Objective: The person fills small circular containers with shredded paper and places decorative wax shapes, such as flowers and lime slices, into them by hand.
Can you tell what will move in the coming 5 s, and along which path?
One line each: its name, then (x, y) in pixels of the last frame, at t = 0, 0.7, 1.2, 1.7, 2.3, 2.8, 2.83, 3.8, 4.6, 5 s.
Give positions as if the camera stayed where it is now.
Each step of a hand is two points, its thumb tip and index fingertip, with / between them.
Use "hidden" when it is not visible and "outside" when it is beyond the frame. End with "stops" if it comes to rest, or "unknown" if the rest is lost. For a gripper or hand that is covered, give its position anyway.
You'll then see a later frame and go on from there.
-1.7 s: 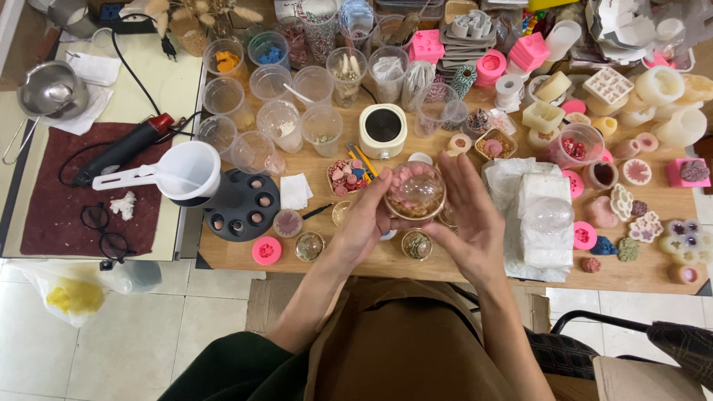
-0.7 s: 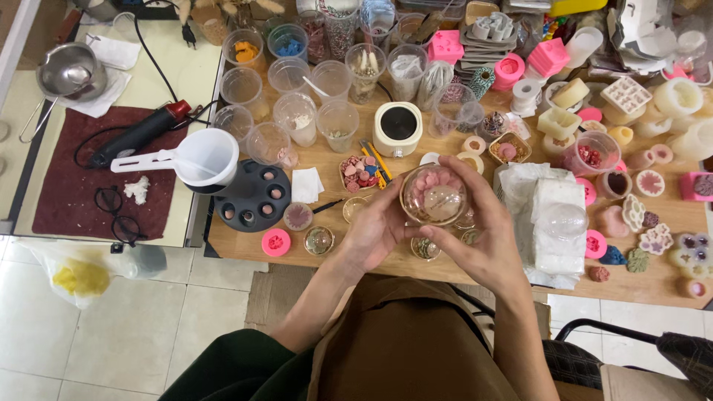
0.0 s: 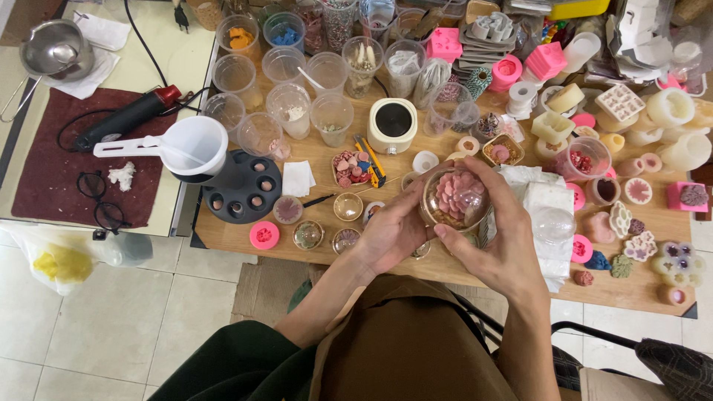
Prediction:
domed cup with pink wax flower: (455, 199) (432, 205) (344, 232) (404, 270) (375, 261) (376, 253) stops
small kraft paper cup: (348, 207) (348, 207) (348, 207) (348, 207) (348, 207) (348, 207) (348, 207) (362, 234) (420, 248) (413, 291)
small kraft paper cup: hidden hidden hidden hidden hidden hidden hidden (337, 240) (340, 207) (334, 216)
left hand: (420, 182)/(448, 167) (402, 185)/(430, 169) (307, 219)/(333, 207) (304, 256)/(299, 242) (316, 257)/(313, 244) (330, 204)/(327, 202) (329, 203)/(325, 201) (353, 265)/(357, 219) (360, 228)/(348, 196) (428, 350)/(441, 276)
right hand: (439, 229)/(470, 161) (425, 244)/(456, 170) (339, 272)/(338, 206) (394, 289)/(412, 258) (365, 278)/(390, 249) (412, 281)/(418, 272) (414, 282)/(420, 273) (369, 236)/(368, 228) (438, 253)/(443, 250) (439, 302)/(444, 292)

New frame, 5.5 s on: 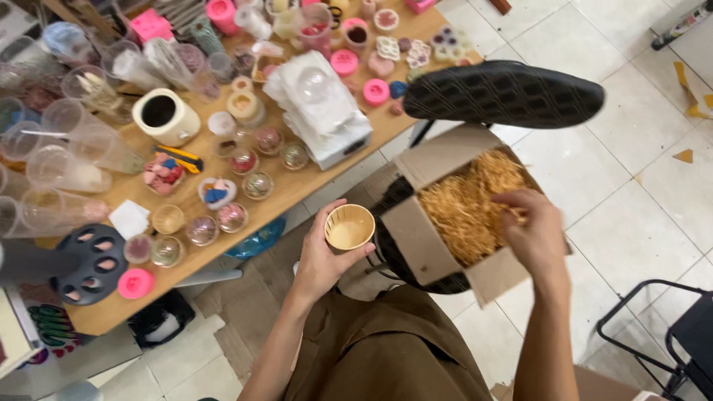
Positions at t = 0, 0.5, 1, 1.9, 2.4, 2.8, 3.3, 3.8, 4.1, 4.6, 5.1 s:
small kraft paper cup: (349, 227) (425, 262) (468, 225) (503, 230) (482, 217) (474, 195) (496, 215) (507, 222) (513, 233) (496, 231) (484, 244)
handful of shredded paper: hidden (504, 197) (514, 195) (522, 185) (594, 168) (558, 202) (626, 178) (507, 220) (510, 223) (491, 224) (478, 239)
left hand: (373, 248)/(347, 202) (450, 292)/(423, 238) (476, 260)/(462, 211) (498, 251)/(480, 227) (485, 243)/(467, 206) (481, 217)/(462, 197) (494, 247)/(489, 198) (525, 252)/(514, 190) (530, 261)/(528, 203) (517, 251)/(490, 202) (510, 264)/(486, 213)
right hand: (512, 203)/(501, 190) (517, 212)/(518, 181) (537, 189)/(519, 188) (527, 173)/(515, 180) (600, 156)/(590, 166) (550, 189)/(545, 199) (630, 146)/(636, 160) (527, 211)/(507, 177) (495, 231)/(507, 160) (517, 237)/(515, 230) (518, 244)/(511, 242)

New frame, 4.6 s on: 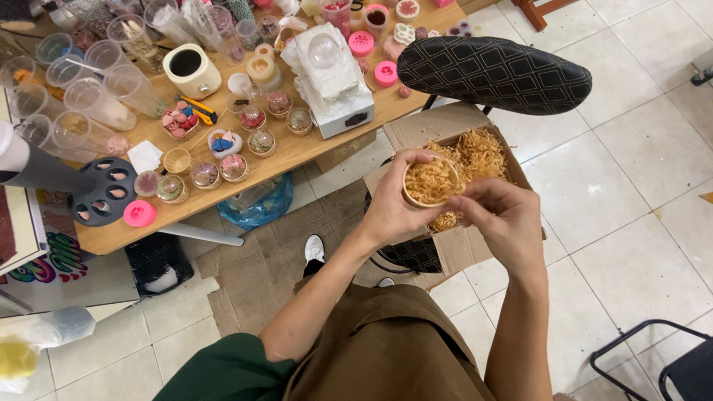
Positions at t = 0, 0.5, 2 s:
small kraft paper cup: (430, 184) (412, 189) (155, 169)
handful of shredded paper: (430, 180) (411, 188) (155, 168)
left hand: (450, 210)/(432, 159) (437, 216)/(420, 164) (179, 190)/(132, 149)
right hand: (454, 198)/(456, 194) (442, 193)/(436, 191) (154, 192)/(142, 137)

